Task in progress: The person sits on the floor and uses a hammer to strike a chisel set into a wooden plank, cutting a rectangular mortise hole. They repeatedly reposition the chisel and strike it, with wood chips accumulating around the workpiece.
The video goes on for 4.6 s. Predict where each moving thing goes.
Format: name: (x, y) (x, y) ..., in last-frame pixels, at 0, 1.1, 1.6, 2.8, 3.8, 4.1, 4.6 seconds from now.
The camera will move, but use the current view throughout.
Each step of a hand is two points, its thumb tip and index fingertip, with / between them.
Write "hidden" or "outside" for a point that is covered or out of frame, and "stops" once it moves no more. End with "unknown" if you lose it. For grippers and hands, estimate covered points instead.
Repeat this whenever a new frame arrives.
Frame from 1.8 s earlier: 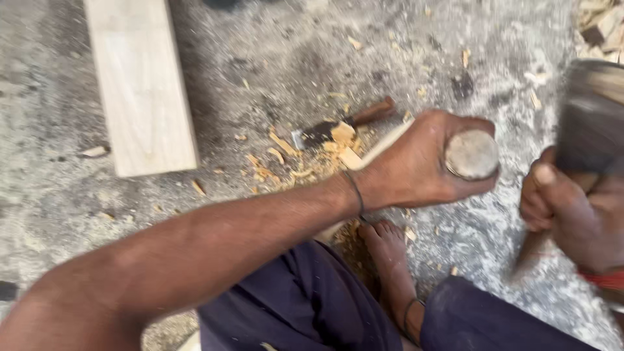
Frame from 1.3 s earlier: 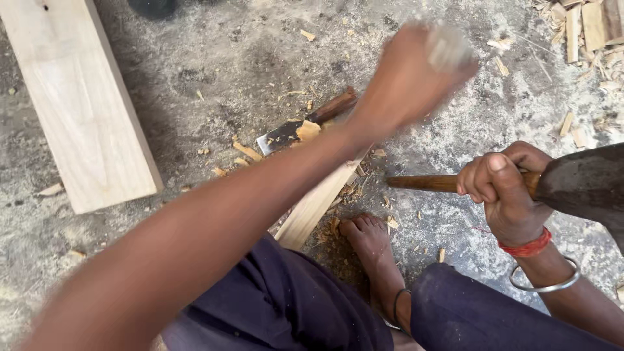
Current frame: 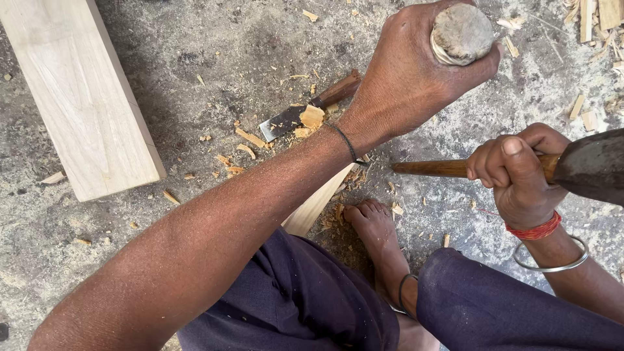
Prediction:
chisel with a worn, cord-wrapped round handle: (460, 35) (467, 27) (465, 59) outside (441, 38) (446, 42) (473, 41)
adze-style hammer with a wooden handle: (548, 169) (589, 126) (606, 222) (537, 167) (562, 172) (565, 170) (568, 159)
left hand: (496, 58)/(479, 26) (495, 56)/(479, 11) (487, 87)/(478, 42) (471, 22)/(455, 35) (476, 66)/(465, 57) (484, 72)/(471, 43) (502, 75)/(490, 21)
right hand: (513, 147)/(512, 166) (358, 218)/(353, 212) (353, 214)/(348, 207) (499, 154)/(503, 177) (528, 157)/(525, 178) (460, 162)/(463, 177) (378, 208)/(374, 203)

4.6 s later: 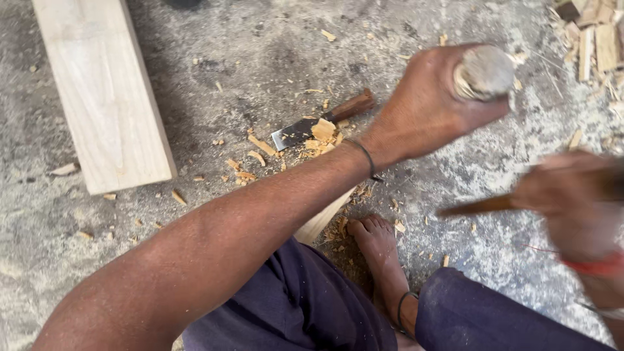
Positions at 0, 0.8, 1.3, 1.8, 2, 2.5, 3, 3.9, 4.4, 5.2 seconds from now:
chisel with a worn, cord-wrapped round handle: (483, 73) (483, 86) (462, 102) (492, 52) (472, 33) (481, 51) (482, 50) (488, 56) (488, 59) (472, 69)
adze-style hammer with a wooden handle: (565, 192) (548, 159) (531, 128) (554, 199) (553, 197) (554, 196) (559, 202) (556, 204) (555, 204) (608, 131)
left hand: (509, 106)/(499, 57) (498, 119)/(497, 81) (479, 131)/(475, 104) (494, 65)/(486, 64) (489, 54)/(473, 67) (519, 74)/(506, 48) (512, 77)/(502, 44) (515, 85)/(505, 52) (516, 88)/(504, 52) (497, 98)/(489, 65)
right hand: (378, 226)/(375, 221) (361, 229)/(357, 222) (490, 161)/(495, 182) (518, 176)/(513, 193) (521, 175)/(513, 196) (522, 171)/(516, 194) (528, 175)/(521, 197) (523, 178)/(517, 198) (518, 184)/(511, 203) (356, 231)/(352, 224)

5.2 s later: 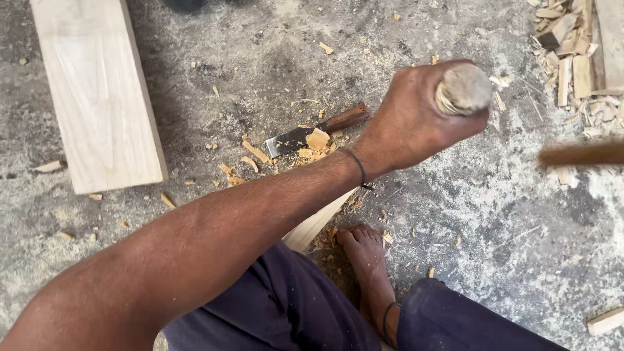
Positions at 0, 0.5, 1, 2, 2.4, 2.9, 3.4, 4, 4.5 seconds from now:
chisel with a worn, cord-wrapped round handle: (462, 90) (466, 106) (454, 110) (474, 61) (479, 58) (464, 55) (462, 71) (486, 115) (467, 93)
adze-style hammer with a wooden handle: (585, 154) (587, 185) (589, 223) (511, 210) (502, 207) (516, 220) (525, 223) (530, 222) (523, 212)
left hand: (484, 119)/(478, 87) (484, 134)/(480, 92) (471, 134)/(468, 102) (471, 84)/(457, 97) (477, 76)/(465, 88) (469, 88)/(464, 92) (489, 99)/(482, 85) (508, 144)/(505, 113) (497, 126)/(487, 99)
right hand: (345, 241)/(341, 233) (351, 242)/(347, 236) (374, 222)/(370, 211) (483, 194)/(485, 213) (473, 197)/(473, 212) (488, 200)/(486, 219) (500, 201)/(496, 218) (505, 200)/(497, 217) (488, 190)/(485, 206)

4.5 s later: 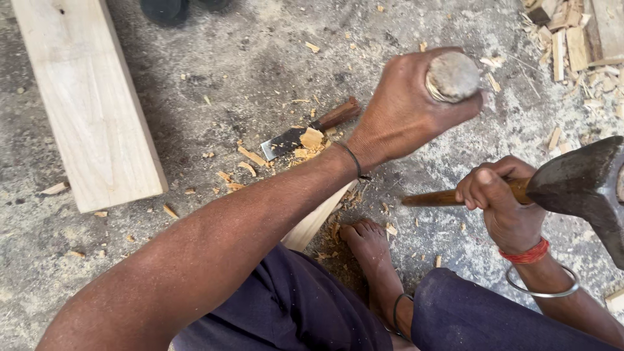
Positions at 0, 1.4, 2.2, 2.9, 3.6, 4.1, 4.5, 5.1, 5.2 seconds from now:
chisel with a worn, cord-wrapped round handle: (451, 77) (433, 98) (441, 92) (475, 87) (455, 65) (459, 69) (461, 73) (451, 87) (453, 88)
adze-style hammer with a wooden handle: (520, 191) (508, 120) (510, 113) (541, 200) (535, 196) (534, 198) (544, 204) (593, 257) (605, 207)
left hand: (484, 108)/(473, 82) (466, 120)/(464, 94) (457, 127)/(447, 92) (484, 109)/(477, 98) (486, 91)/(475, 71) (491, 100)/(479, 72) (485, 106)/(477, 63) (472, 113)/(462, 73) (474, 113)/(465, 80)
right hand: (483, 173)/(481, 189) (437, 174)/(443, 190) (411, 185)/(414, 197) (503, 175)/(498, 202) (499, 175)/(495, 199) (495, 188)/(489, 208) (356, 230)/(355, 221) (354, 224)/(349, 215) (353, 235)/(348, 228)

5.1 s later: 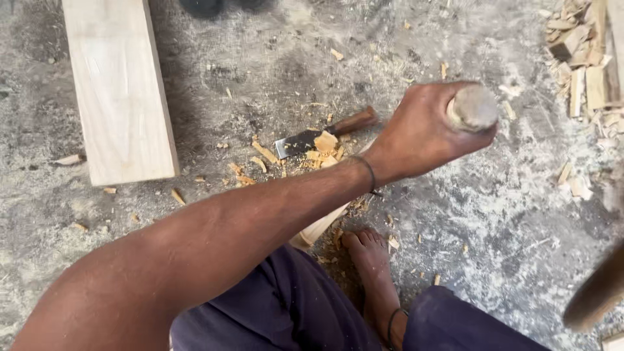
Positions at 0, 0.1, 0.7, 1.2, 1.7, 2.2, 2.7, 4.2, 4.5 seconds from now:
chisel with a worn, cord-wrapped round handle: (472, 108) (474, 110) (435, 171) (485, 75) (496, 60) (482, 81) (484, 90) (470, 106) (479, 110)
adze-style hammer with a wooden handle: (597, 294) (613, 247) (569, 188) (534, 208) (540, 223) (539, 219) (542, 221) (609, 283) (621, 210)
left hand: (490, 136)/(484, 96) (492, 136)/(487, 103) (470, 180)/(470, 153) (481, 87)/(466, 98) (496, 105)/(488, 82) (504, 109)/(498, 89) (507, 119)/(501, 96) (491, 136)/(488, 110) (494, 141)/(494, 107)
right hand: (357, 234)/(353, 225) (353, 245)/(349, 238) (532, 180)/(533, 216) (504, 192)/(503, 214) (509, 197)/(507, 221) (509, 193)/(506, 217) (511, 195)/(507, 219) (377, 235)/(373, 225) (380, 228)/(382, 230)

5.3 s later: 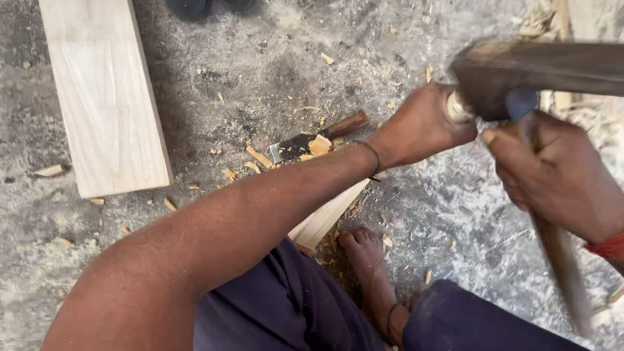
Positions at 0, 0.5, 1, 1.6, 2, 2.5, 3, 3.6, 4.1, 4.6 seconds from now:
chisel with a worn, cord-wrapped round handle: (457, 107) (441, 136) (474, 118) (454, 82) (458, 87) (472, 99) (464, 87) (467, 86) (470, 97) (464, 112)
adze-style hammer with a wooden handle: (519, 141) (527, 199) (524, 229) (519, 226) (524, 225) (525, 224) (521, 221) (516, 214) (555, 202) hidden
left hand: (483, 132)/(481, 105) (470, 149)/(461, 126) (482, 138)/(470, 128) (481, 110)/(471, 97) (486, 113)/(476, 97) (500, 123)/(487, 86) (494, 122)/(481, 94) (493, 120)/(483, 90) (490, 131)/(484, 89) (480, 141)/(480, 115)
right hand: (426, 192)/(432, 200) (488, 185)/(491, 198) (499, 206)/(494, 221) (497, 202)/(492, 218) (501, 201)/(497, 216) (499, 200)/(494, 219) (495, 201)/(490, 219) (482, 190)/(482, 210) (351, 246)/(347, 236) (350, 246)/(346, 237)

